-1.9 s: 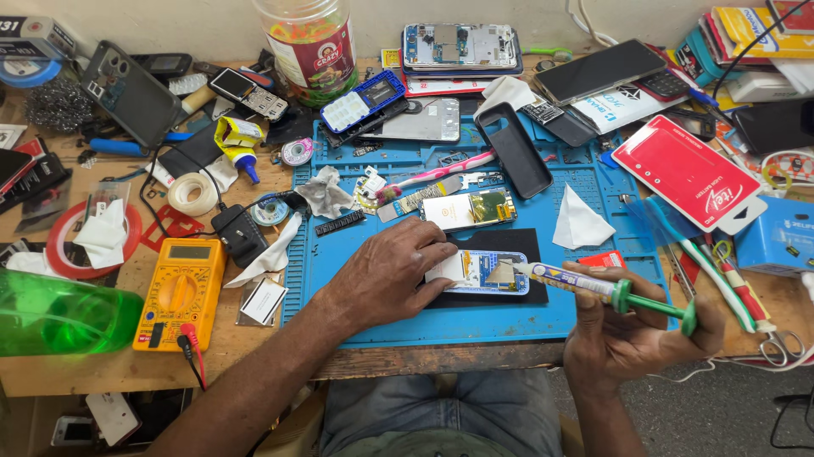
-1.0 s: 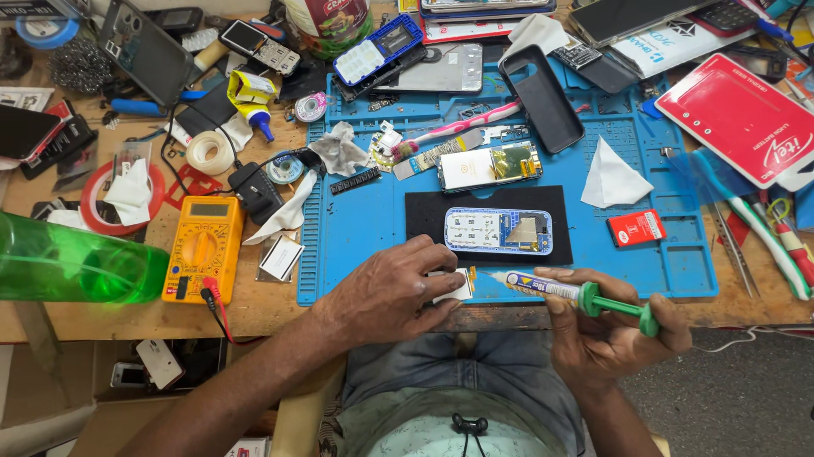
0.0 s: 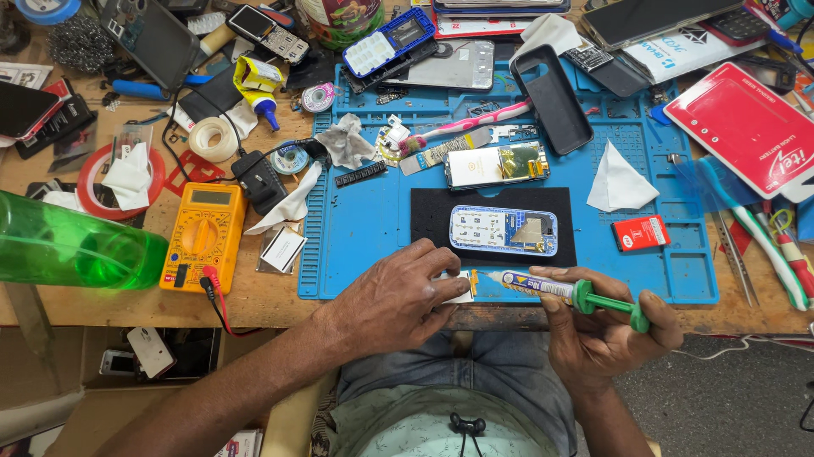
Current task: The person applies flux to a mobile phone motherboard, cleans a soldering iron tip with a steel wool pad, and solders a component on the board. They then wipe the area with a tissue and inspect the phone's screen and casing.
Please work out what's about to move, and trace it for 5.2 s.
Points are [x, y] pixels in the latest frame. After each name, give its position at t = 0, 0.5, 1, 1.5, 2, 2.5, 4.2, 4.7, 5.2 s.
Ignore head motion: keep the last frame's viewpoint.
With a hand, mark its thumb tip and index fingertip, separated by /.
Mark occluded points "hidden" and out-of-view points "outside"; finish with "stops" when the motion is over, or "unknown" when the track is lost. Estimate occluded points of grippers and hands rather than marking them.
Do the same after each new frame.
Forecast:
flux syringe with green plunger: [567, 291] [565, 291] [564, 298] [565, 310] [561, 304] [687, 300] [757, 247] stops
small white LCD with orange ribbon: [455, 287] [454, 286] [452, 289] [450, 295] [451, 296] [453, 312] [429, 256] [441, 254] [441, 254]
flat silver metal strip: [445, 151] [445, 151] [445, 151] [445, 151] [445, 151] [445, 151] [445, 151] [475, 154] [483, 152]
left hand: [447, 310]/[461, 290] [447, 310]/[461, 290] [444, 314]/[458, 294] [444, 320]/[456, 299] [445, 321]/[458, 301] [453, 334]/[463, 305] [433, 281]/[435, 243] [439, 177]/[443, 162] [476, 178]/[477, 171]
right hand: [548, 293]/[627, 291] [549, 292]/[625, 290] [549, 296]/[625, 298] [550, 305]/[630, 307] [548, 300]/[623, 303] [685, 300]/outside unknown

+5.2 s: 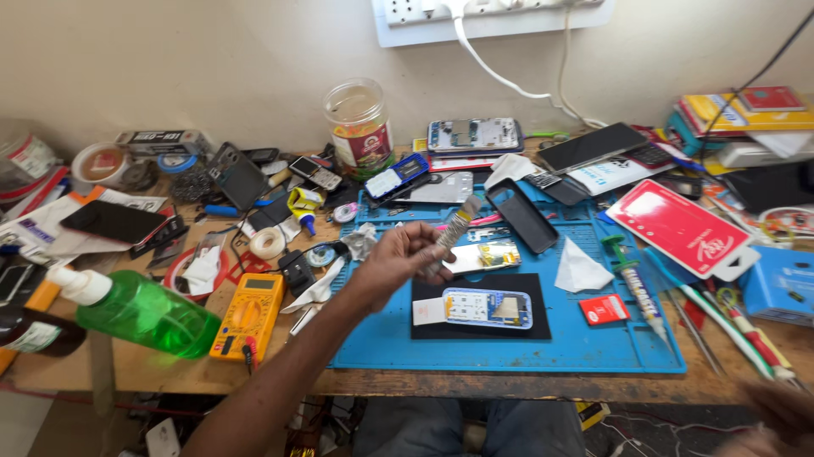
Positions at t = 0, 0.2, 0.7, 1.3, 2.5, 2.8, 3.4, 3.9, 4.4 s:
flat silver metal strip: [452, 234] [496, 266] [538, 294] [531, 286] [578, 306] [570, 282] stops
yellow soldering iron: hidden [671, 318] [612, 266] [645, 285] [788, 328] outside [759, 427] [736, 392] [723, 387]
white folded tissue: [580, 269] [580, 269] [580, 269] [580, 269] [580, 269] [574, 242] stops
left hand: [442, 249]/[445, 245] [487, 281]/[486, 277] [535, 323]/[525, 312] [525, 300]/[515, 296] [559, 320]/[565, 306] [554, 296]/[571, 287] [549, 254]/[562, 237] [418, 333]/[415, 302] [406, 334]/[401, 307]

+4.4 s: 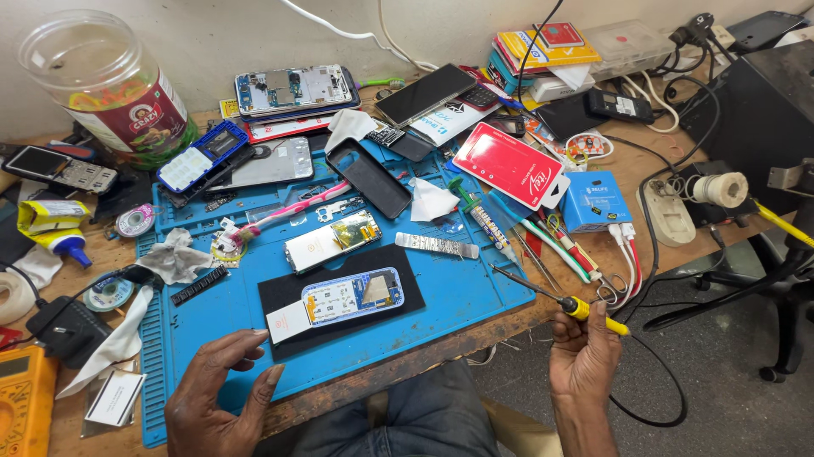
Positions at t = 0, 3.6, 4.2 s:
yellow soldering iron: [575, 307] [526, 287] [298, 407]
steel wool pad: hidden outside [207, 351]
left hand: [277, 368]/[262, 337] outside [210, 381]/[176, 344]
right hand: [602, 304]/[586, 303] [489, 297]/[487, 288] [326, 423]/[303, 407]

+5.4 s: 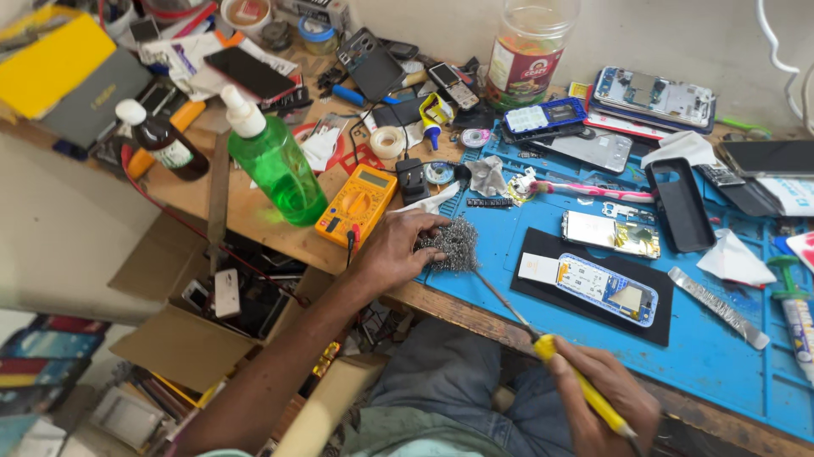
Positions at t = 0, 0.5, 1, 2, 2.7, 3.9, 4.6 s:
yellow soldering iron: [546, 347] [501, 334] [528, 367] [597, 329] [632, 356] [629, 345] [617, 348]
left hand: [444, 257]/[448, 221] [445, 255]/[449, 230] [446, 257]/[450, 231] [445, 257]/[452, 235] [617, 365]/[631, 344] [614, 340]/[644, 358] [610, 340]/[627, 358]
right hand: [549, 351]/[552, 327] [520, 388]/[499, 356] [540, 398]/[526, 373] [610, 328]/[603, 324] [629, 378]/[657, 390] outside outside

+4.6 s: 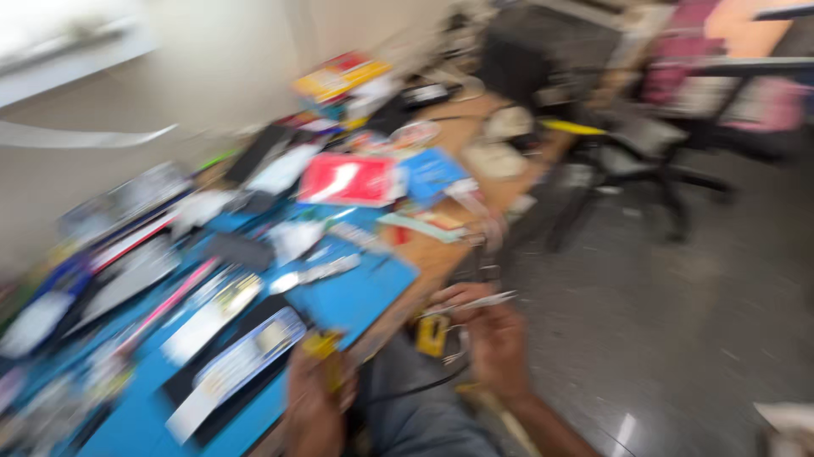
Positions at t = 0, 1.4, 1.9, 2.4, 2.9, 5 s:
yellow soldering iron: [323, 345] [344, 332] [340, 336] [343, 332] [346, 347] [358, 223]
metal tweezers: [473, 303] [340, 325] [341, 328] [349, 323] [393, 250] hidden
left hand: [310, 352]/[338, 337] [329, 346]/[363, 338] [334, 344]/[359, 346] [336, 336]/[357, 344] [340, 354]/[352, 337] outside
right hand: [463, 309]/[451, 305] [362, 330]/[354, 318] [366, 337]/[361, 319] [369, 331]/[361, 321] [408, 270]/[401, 245] [399, 229]/[404, 220]

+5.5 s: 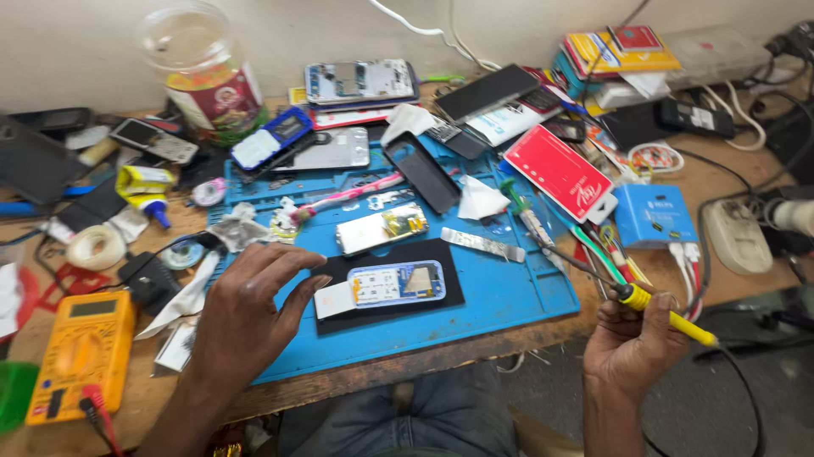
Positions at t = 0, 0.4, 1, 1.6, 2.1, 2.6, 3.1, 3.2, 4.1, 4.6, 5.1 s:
small white LCD with orange ribbon: [334, 300] [334, 300] [334, 300] [334, 300] [334, 300] [336, 294] [337, 295] [337, 295] [339, 298] [382, 283] [380, 280]
yellow soldering iron: [635, 296] [617, 345] [604, 349] [589, 354] [588, 354] [608, 360] [576, 325] [573, 318] [535, 297] [481, 254] [422, 250]
left hand: [320, 281]/[314, 259] [338, 324]/[328, 298] [330, 326]/[318, 301] [329, 326]/[319, 301] [330, 326]/[319, 301] [353, 326]/[345, 295] [381, 318]/[378, 277] [386, 322]/[385, 280] [338, 315]/[339, 279] [373, 303]/[387, 274] [379, 303]/[386, 272]
right hand: [665, 299]/[644, 295] [642, 348]/[630, 335] [623, 354]/[612, 340] [604, 366]/[600, 348] [601, 365]/[596, 348] [630, 375]/[617, 356] [603, 339]/[585, 326] [601, 331]/[584, 317] [555, 304]/[544, 289] [458, 281]/[462, 262] [423, 292]/[406, 267]

